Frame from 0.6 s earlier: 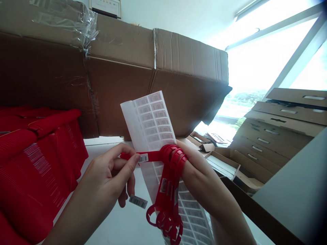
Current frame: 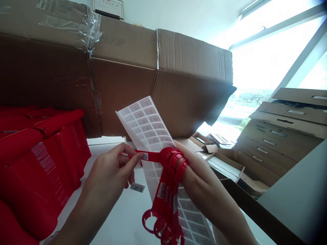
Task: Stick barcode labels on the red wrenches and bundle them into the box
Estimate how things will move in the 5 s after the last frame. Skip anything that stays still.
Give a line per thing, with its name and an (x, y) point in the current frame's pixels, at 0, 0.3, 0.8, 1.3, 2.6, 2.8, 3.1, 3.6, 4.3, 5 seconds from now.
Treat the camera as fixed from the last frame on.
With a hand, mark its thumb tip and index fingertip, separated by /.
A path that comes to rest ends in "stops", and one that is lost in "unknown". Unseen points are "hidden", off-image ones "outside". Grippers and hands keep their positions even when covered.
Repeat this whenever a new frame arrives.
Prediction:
small bunch of labelled red wrenches: (167, 192) (163, 183) (164, 179) (166, 173) (160, 190) (160, 190) (160, 191) (157, 185) (178, 162) outside
white label backing sheet: (161, 167) (160, 165) (162, 160) (163, 161) (154, 165) (154, 165) (154, 164) (155, 162) (138, 163) (137, 210)
barcode label: (144, 156) (143, 151) (146, 148) (159, 169) (153, 185) (153, 185) (153, 187) (149, 180) hidden hidden
barcode label: (137, 187) (121, 150) (128, 134) (124, 133) (137, 159) (137, 159) (137, 159) (137, 150) (171, 147) outside
left hand: (144, 151)/(133, 162) (136, 146)/(114, 141) (133, 137)/(127, 142) (129, 140)/(124, 139) (135, 151)/(121, 137) (135, 150)/(119, 136) (137, 151)/(120, 136) (143, 145)/(123, 137) (138, 155)/(138, 155) outside/(149, 234)
right hand: (167, 150)/(163, 162) (166, 145)/(162, 156) (169, 140)/(164, 149) (168, 139)/(164, 148) (162, 151)/(154, 161) (162, 151)/(156, 161) (160, 151)/(159, 165) (163, 143)/(150, 144) (191, 141)/(186, 138) outside

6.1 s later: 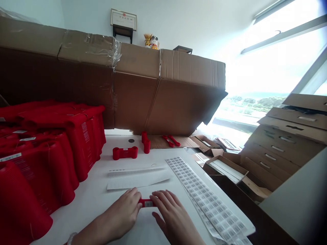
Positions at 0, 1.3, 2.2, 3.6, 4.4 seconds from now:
small bunch of labelled red wrenches: (147, 203) (125, 146) hidden hidden hidden
barcode label: (148, 203) (125, 145) hidden hidden hidden
yellow rubber band: (154, 165) (154, 165) (154, 153) (136, 150) (135, 148)
left hand: (142, 202)/(141, 211) (119, 150)/(116, 144) (129, 153)/(131, 146) (133, 151)/(134, 145) (135, 144)/(134, 142)
right hand: (156, 210)/(148, 202) (145, 142)/(145, 144) (151, 151)/(153, 153) (133, 153)/(134, 151) (132, 153)/(133, 149)

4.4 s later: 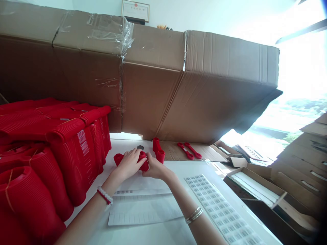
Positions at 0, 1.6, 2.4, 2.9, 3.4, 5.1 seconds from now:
stack of labelled red wrenches: (132, 161) (141, 149) (27, 156) outside outside hidden
stack of plain red wrenches: (158, 150) (158, 150) (158, 150) (158, 150) (158, 150) (157, 157)
yellow rubber band: (145, 162) (151, 139) hidden hidden hidden hidden
left hand: (146, 159)/(143, 154) (117, 134)/(125, 135) unknown
right hand: (141, 168)/(142, 161) (148, 137)/(147, 138) unknown

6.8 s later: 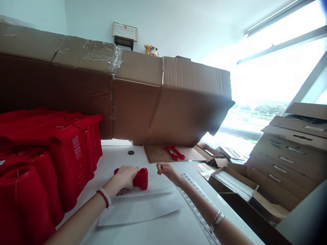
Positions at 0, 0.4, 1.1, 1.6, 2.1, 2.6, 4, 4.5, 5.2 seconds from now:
white label backing sheet: (138, 208) (138, 208) (135, 206) (171, 184) (177, 191) stops
stack of plain red wrenches: (132, 179) (128, 168) outside (128, 217) (127, 222) (125, 221) (128, 217) (129, 221) (128, 222)
thin stack of red wrenches: hidden hidden hidden hidden hidden hidden (125, 204) (119, 174) (121, 175)
left hand: (137, 184)/(136, 176) (127, 179)/(133, 169) outside/(139, 238) (127, 236)/(133, 216) (119, 230)/(126, 185) (114, 226)/(117, 198) (118, 218)/(112, 192) (116, 221)/(112, 192) (119, 225)/(114, 196)
right hand: (151, 169)/(152, 172) (148, 175)/(152, 179) (151, 197)/(150, 192) (180, 181)/(180, 180) (137, 222)/(135, 203) (125, 227)/(127, 218) (126, 213)/(129, 209) (117, 177)/(119, 172) (132, 228)/(131, 228)

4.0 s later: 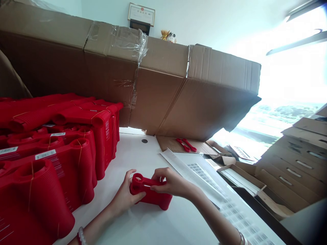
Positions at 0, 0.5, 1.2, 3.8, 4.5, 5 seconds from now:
stack of plain red wrenches: (151, 192) (152, 195) (151, 196) hidden hidden (149, 210)
thin stack of red wrenches: (148, 182) (138, 158) (140, 160) stops
thin stack of red wrenches: hidden hidden (148, 189) hidden hidden (138, 168)
right hand: (152, 187)/(154, 185) (138, 160)/(139, 156) (157, 199)/(156, 199) unknown

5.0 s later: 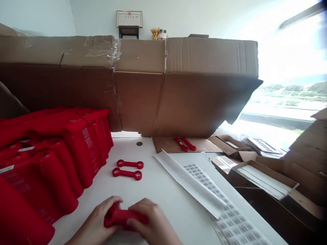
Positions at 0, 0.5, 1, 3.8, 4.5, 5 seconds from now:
stack of plain red wrenches: (126, 218) (127, 201) (126, 195) (121, 194) (120, 194) hidden
left hand: (117, 223)/(123, 206) (116, 203)/(120, 190) (116, 197)/(119, 185) (110, 191)/(106, 173) (110, 190)/(103, 174) unknown
right hand: (132, 221)/(128, 215) (128, 160)/(130, 159) (129, 162)/(131, 162) unknown

